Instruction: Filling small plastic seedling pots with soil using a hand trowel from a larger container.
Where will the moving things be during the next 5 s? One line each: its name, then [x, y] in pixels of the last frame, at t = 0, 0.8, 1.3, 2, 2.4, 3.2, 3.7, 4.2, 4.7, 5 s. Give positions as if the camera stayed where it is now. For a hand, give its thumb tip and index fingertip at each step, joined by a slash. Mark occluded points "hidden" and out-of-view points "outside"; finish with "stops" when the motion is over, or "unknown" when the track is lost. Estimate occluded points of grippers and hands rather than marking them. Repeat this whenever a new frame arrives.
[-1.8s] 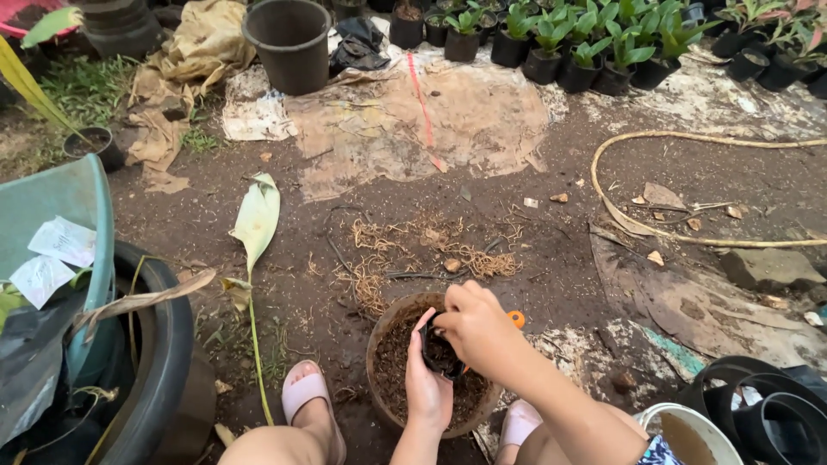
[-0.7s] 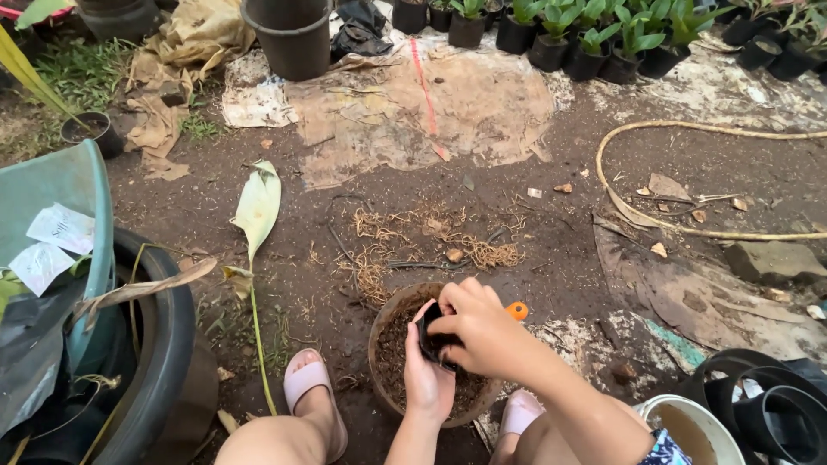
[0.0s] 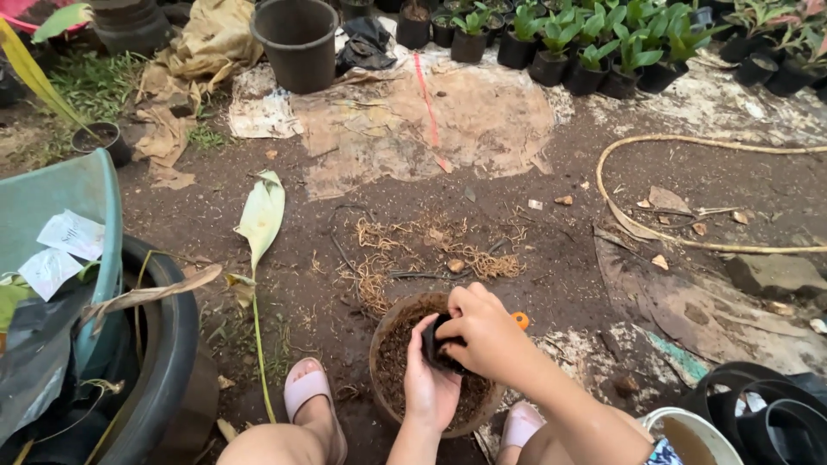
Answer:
left hand: [418, 335]/[437, 317] [408, 335]/[427, 316] [411, 338]/[422, 310] [408, 340]/[419, 308] [408, 339]/[421, 307] [412, 340]/[429, 311] [410, 338]/[424, 311] [412, 337]/[433, 311] [417, 338]/[440, 315] [419, 339]/[443, 318]
right hand: [449, 348]/[443, 340] [474, 338]/[447, 336] [450, 327]/[455, 316] [453, 331]/[446, 319] [450, 328]/[454, 311] [457, 336]/[457, 307] [452, 344]/[446, 342] [441, 355]/[439, 345] [458, 353]/[452, 346] [452, 347]/[439, 338]

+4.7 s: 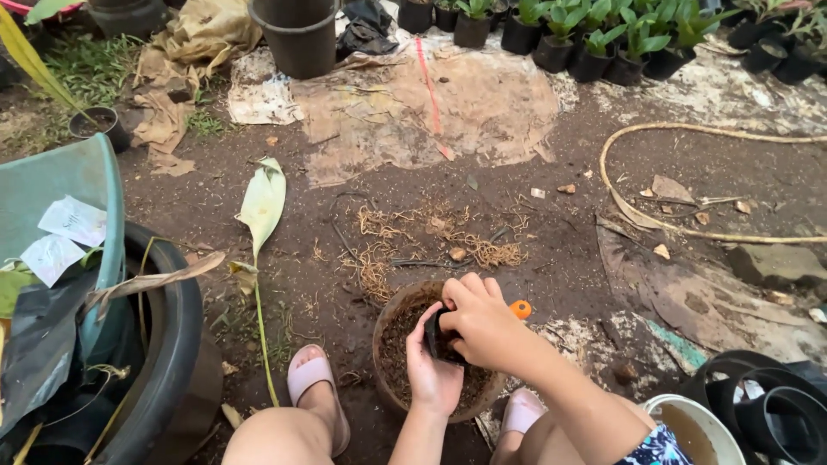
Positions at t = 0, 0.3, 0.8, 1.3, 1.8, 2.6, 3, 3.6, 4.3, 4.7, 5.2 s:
left hand: [419, 326]/[442, 303] [421, 326]/[445, 306] [412, 333]/[419, 299] [414, 328]/[447, 307] [412, 330]/[421, 296] [414, 335]/[431, 305] [410, 334]/[423, 303] [411, 333]/[423, 305] [403, 335]/[412, 307] [400, 338]/[410, 312] [404, 331]/[416, 309]
right hand: [460, 341]/[455, 335] [455, 335]/[441, 326] [458, 323]/[475, 310] [462, 317]/[458, 307] [455, 349]/[447, 326] [439, 362]/[430, 350] [454, 368]/[441, 362] [455, 354]/[445, 344] [478, 297]/[467, 280] [466, 306]/[450, 296] [680, 404]/[668, 409]

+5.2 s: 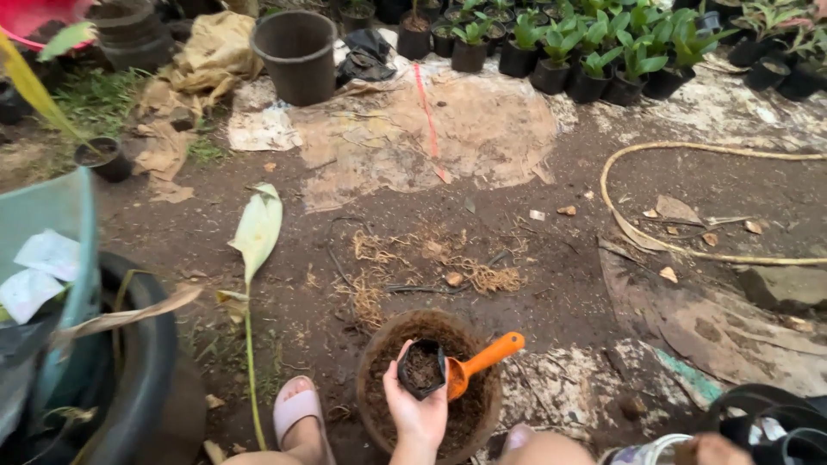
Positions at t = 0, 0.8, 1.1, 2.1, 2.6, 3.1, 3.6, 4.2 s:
small black plastic seedling pot filled with soil: [421, 368] [482, 378] [499, 371] [503, 368] [477, 358] [475, 364] [488, 362] [485, 356]
left hand: [394, 364]/[407, 341] [460, 359]/[481, 347] [474, 351]/[496, 339] [477, 349]/[490, 335] [447, 350]/[463, 333] [447, 356]/[459, 338] [469, 357]/[475, 335] [461, 356]/[473, 335]
right hand: [695, 432]/[683, 437] [661, 452]/outside [653, 420]/[675, 394] [523, 350]/[514, 342] unknown

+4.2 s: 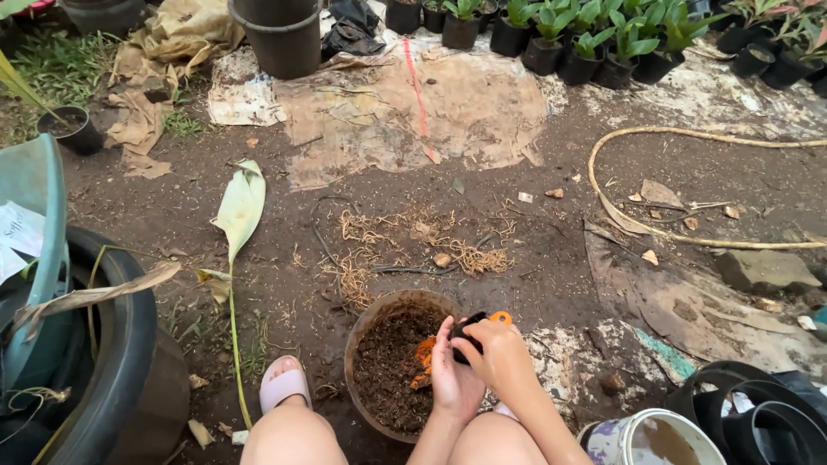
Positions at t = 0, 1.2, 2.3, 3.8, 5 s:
small black plastic seedling pot filled with soil: [465, 338] [465, 345] [457, 341] [466, 333] [314, 353]
left hand: [441, 337]/[454, 317] [438, 340]/[471, 339] [428, 333]/[460, 329] [460, 344]/[447, 308] [272, 343]/[280, 344]
right hand: [459, 344]/[464, 340] [478, 364]/[497, 356] [646, 416]/[667, 383] [484, 312]/[470, 308] [344, 329]/[334, 316]

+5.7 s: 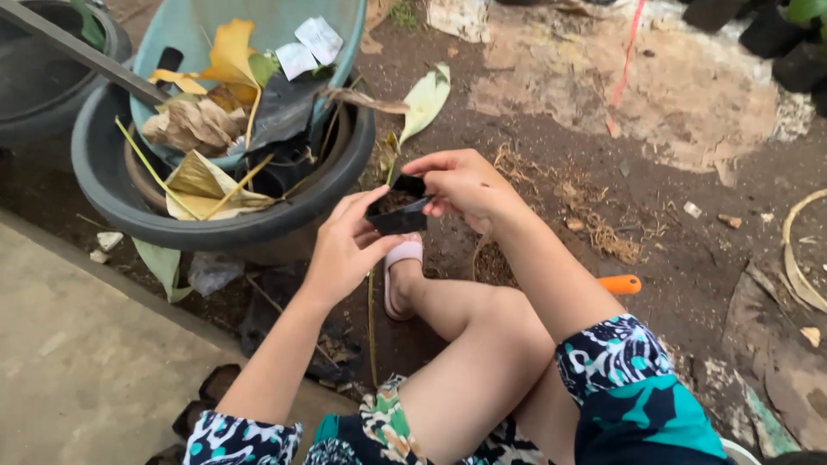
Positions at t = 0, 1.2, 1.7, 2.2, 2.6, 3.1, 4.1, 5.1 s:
small black plastic seedling pot filled with soil: [398, 207] [275, 376] [261, 390] hidden hidden hidden hidden hidden
empty small black plastic seedling pot: hidden hidden hidden hidden hidden hidden [777, 440] [642, 232]
left hand: [402, 238]/[388, 186] [266, 382]/[262, 378] [257, 378]/[251, 373] [604, 255]/[626, 246] [519, 334]/[520, 315] [521, 320]/[518, 320] [608, 287]/[608, 287] [618, 226]/[616, 224]
right hand: [432, 186]/[409, 170] [289, 358]/[283, 356] [287, 339]/[285, 338] [692, 260]/[689, 251] [552, 367]/[553, 363] outside [766, 455]/[760, 464] [653, 251]/[674, 251]

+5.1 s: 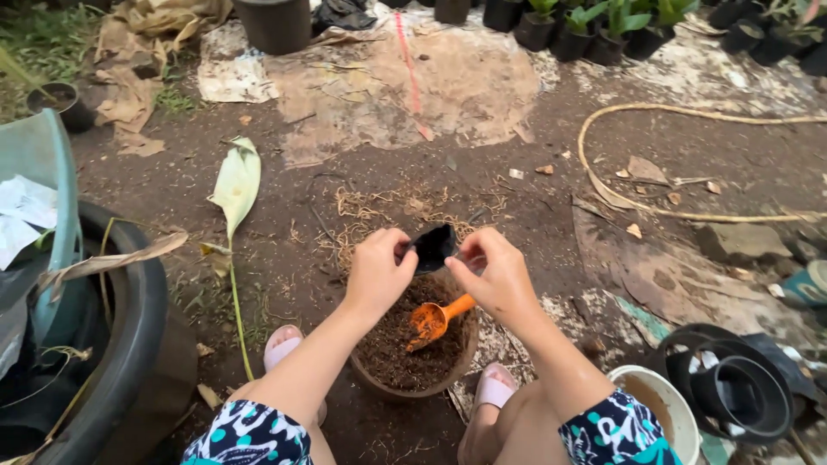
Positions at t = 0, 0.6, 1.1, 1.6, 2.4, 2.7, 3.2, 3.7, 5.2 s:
empty small black plastic seedling pot: [432, 248] [430, 248] [435, 258] [437, 255] [441, 264] [448, 260] [439, 261] [440, 263] [438, 251]
left hand: [411, 251]/[409, 249] [411, 252]/[406, 242] [416, 255]/[413, 248] [416, 259]/[413, 238] [428, 260]/[426, 246] [432, 255]/[433, 243] [397, 218]/[440, 222] [407, 223]/[440, 233] [441, 254]/[434, 224]
right hand: [448, 262]/[463, 253] [444, 261]/[459, 249] [443, 261]/[457, 244] [462, 253]/[469, 243] [458, 257]/[461, 248] [467, 254]/[481, 251] [459, 248]/[466, 255] [444, 262]/[456, 231] [435, 289]/[433, 274]

